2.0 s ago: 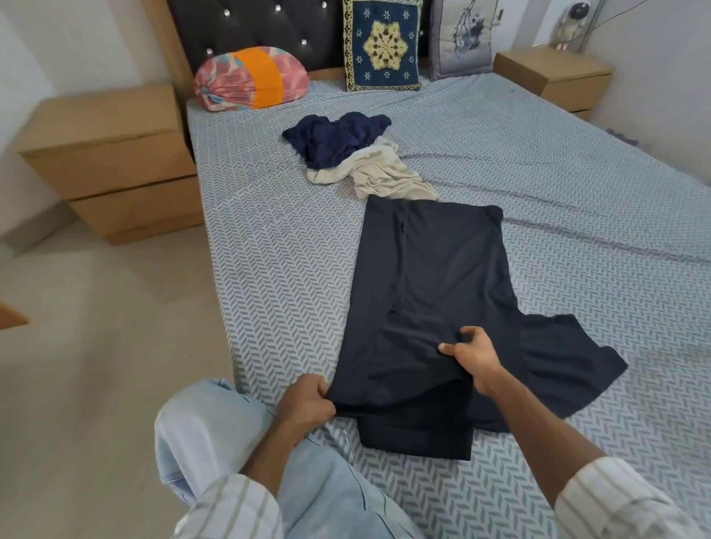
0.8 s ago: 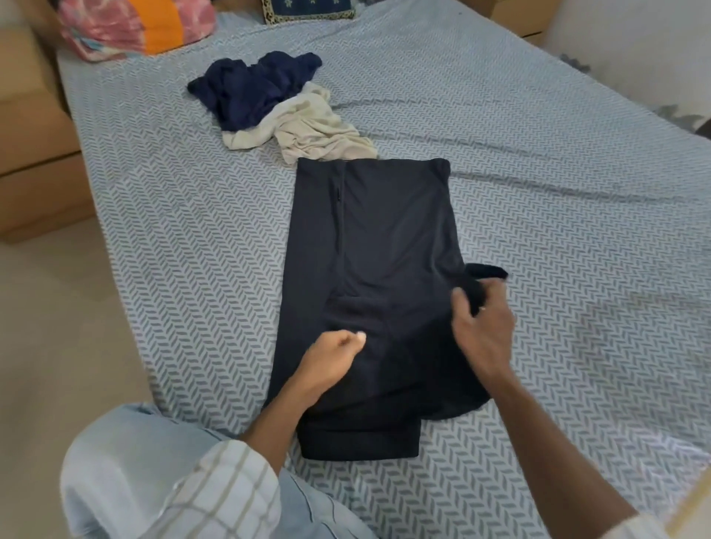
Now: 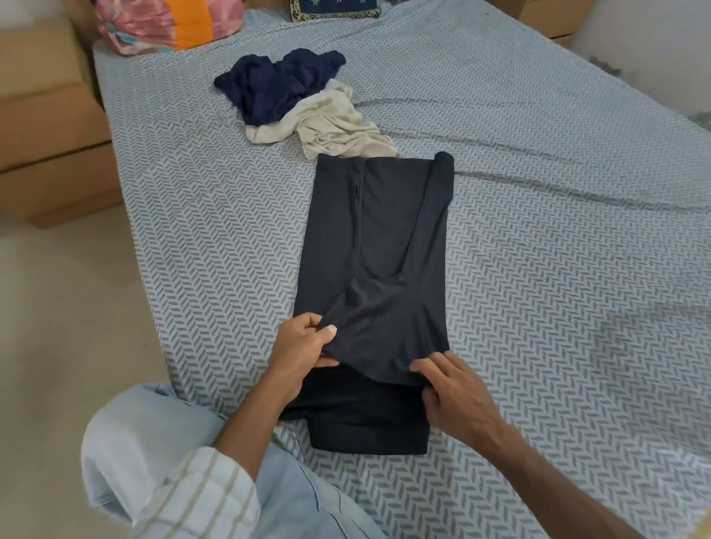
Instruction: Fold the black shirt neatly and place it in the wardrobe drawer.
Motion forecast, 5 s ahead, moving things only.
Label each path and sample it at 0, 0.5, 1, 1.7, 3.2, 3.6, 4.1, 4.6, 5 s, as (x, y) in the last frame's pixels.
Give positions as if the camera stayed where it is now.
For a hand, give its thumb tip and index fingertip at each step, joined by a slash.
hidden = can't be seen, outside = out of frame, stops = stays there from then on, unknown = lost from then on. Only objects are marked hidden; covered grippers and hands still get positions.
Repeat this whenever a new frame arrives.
left hand: (331, 332)/(332, 335) (356, 315)/(355, 296) (393, 282)/(383, 286) (382, 284)/(378, 295) (320, 332)/(313, 339) (330, 371)/(312, 366) (314, 367)/(304, 363) (300, 379)/(295, 364) (304, 377)/(277, 391)
right hand: (432, 394)/(415, 371) (448, 411)/(419, 379) (405, 202)/(408, 202) (385, 162)/(389, 168) (385, 380)/(370, 360) (386, 393)/(364, 356) (431, 427)/(409, 376) (438, 423)/(422, 391) (431, 375)/(448, 375)

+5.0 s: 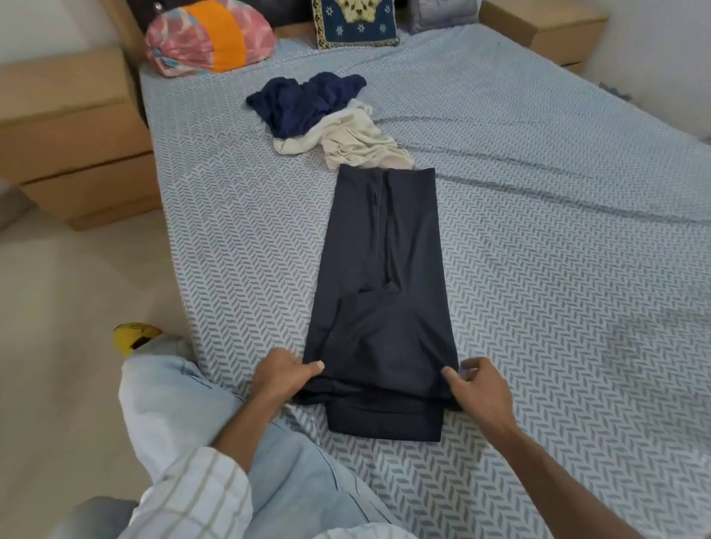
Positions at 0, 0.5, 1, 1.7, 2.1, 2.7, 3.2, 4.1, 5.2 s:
black polo shirt: (383, 300) (384, 302) (384, 299) (384, 288) (383, 271) (384, 249) (382, 278) (387, 301) (383, 360)
left hand: (323, 365)/(298, 375) (311, 395)/(310, 393) (314, 315)/(299, 334) (356, 188)/(343, 200) (357, 173)/(350, 170) (341, 182)/(339, 174) (325, 228)/(332, 221) (344, 223)/(337, 216) (298, 397)/(310, 391)
right hand: (445, 368)/(461, 369) (451, 393)/(455, 388) (436, 298)/(457, 302) (419, 189)/(426, 190) (422, 175)/(426, 174) (428, 191)/(431, 183) (431, 225)/(441, 222) (446, 228)/(449, 215) (460, 433)/(454, 414)

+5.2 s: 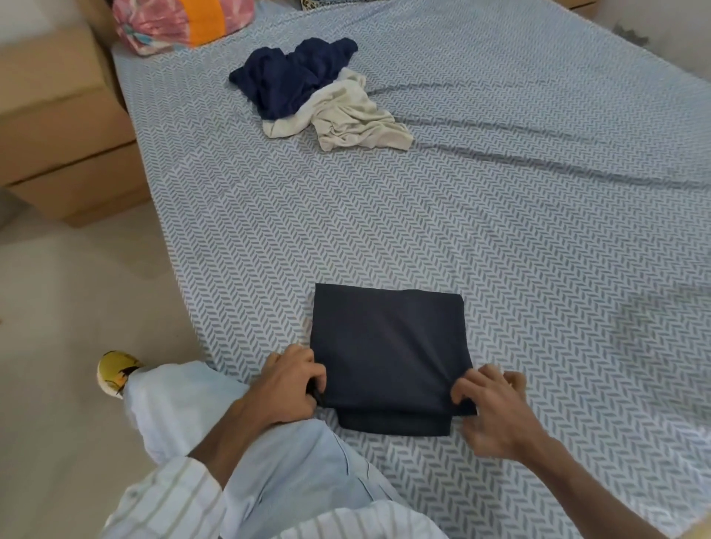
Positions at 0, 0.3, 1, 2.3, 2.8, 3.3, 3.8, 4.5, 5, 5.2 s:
black polo shirt: (389, 356) (389, 355) (388, 356) (320, 233) (336, 297) (339, 324) stops
left hand: (307, 398)/(318, 391) (373, 342)/(365, 310) (340, 322)/(304, 305) (267, 275)/(258, 249) (291, 321)/(287, 307) (284, 382)/(296, 383) (316, 386)/(316, 369) (286, 311)/(262, 311) (292, 306)/(286, 301) (294, 303)/(291, 296)
right hand: (469, 425)/(462, 407) (408, 346)/(412, 308) (432, 321)/(472, 318) (373, 252)/(376, 217) (384, 312)/(380, 293) (404, 352)/(405, 356) (367, 372)/(360, 349) (380, 283)/(400, 290) (381, 285)/(383, 277) (373, 285)/(381, 280)

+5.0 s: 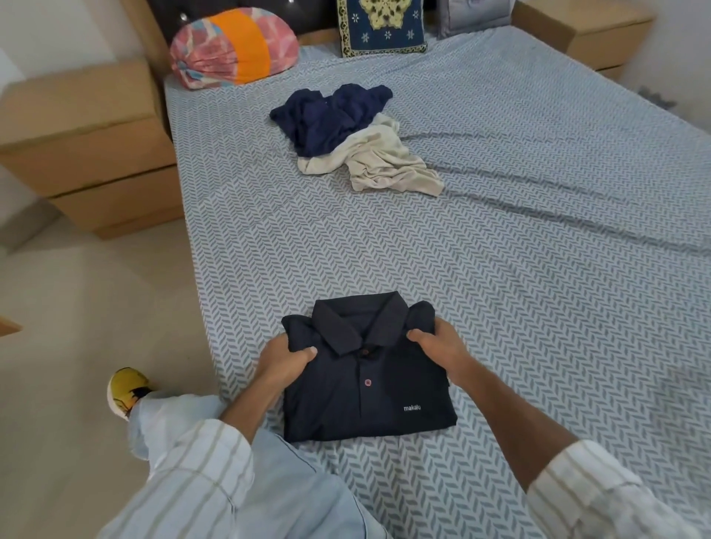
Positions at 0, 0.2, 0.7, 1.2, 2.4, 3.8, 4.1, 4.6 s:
black polo shirt: (367, 371) (366, 373) (353, 387) (251, 435) outside hidden hidden hidden
left hand: (316, 348)/(309, 342) (318, 346)/(316, 337) (289, 347)/(290, 327) (160, 372)/(153, 337) outside unknown
right hand: (407, 333)/(409, 325) (400, 334)/(407, 328) (391, 324)/(387, 316) (315, 318)/(302, 297) (113, 286)/(116, 260) outside outside outside

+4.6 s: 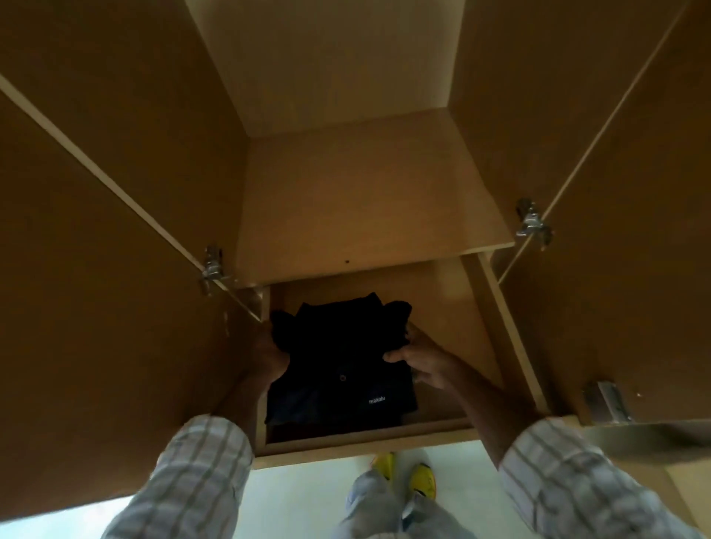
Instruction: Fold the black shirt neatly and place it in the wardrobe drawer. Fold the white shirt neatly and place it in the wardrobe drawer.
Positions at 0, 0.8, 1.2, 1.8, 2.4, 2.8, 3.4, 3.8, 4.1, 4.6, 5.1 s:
black polo shirt: (340, 365) (336, 362) (346, 373) (318, 462) hidden hidden hidden hidden hidden hidden hidden
left hand: (289, 354)/(276, 333) (303, 380)/(302, 368) (345, 381)/(332, 347) outside outside outside outside outside outside outside outside
right hand: (383, 358)/(386, 320) (390, 401)/(402, 360) (434, 396)/(445, 369) outside outside outside outside outside outside outside outside

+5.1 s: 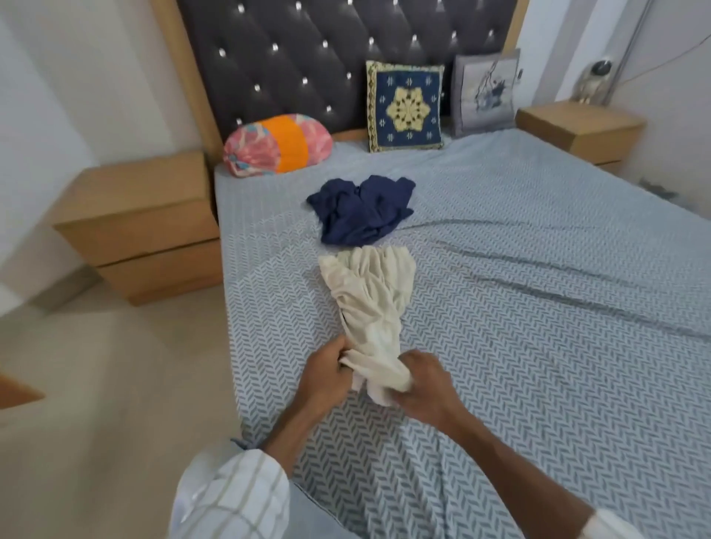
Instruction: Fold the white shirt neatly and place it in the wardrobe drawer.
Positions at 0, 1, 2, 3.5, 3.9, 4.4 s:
off-white T-shirt: (370, 311) (364, 291) (364, 328) (342, 304) (386, 288) (406, 294)
left hand: (350, 361)/(358, 359) (341, 219)/(359, 238) (273, 191)/(323, 211) (253, 165)/(245, 188) (266, 83)/(244, 123) (221, 166)/(245, 172)
right hand: (386, 392)/(396, 374) (350, 234)/(369, 193) (326, 335)/(324, 261) (469, 211)/(460, 213) (532, 222)/(527, 197) (571, 207)/(589, 212)

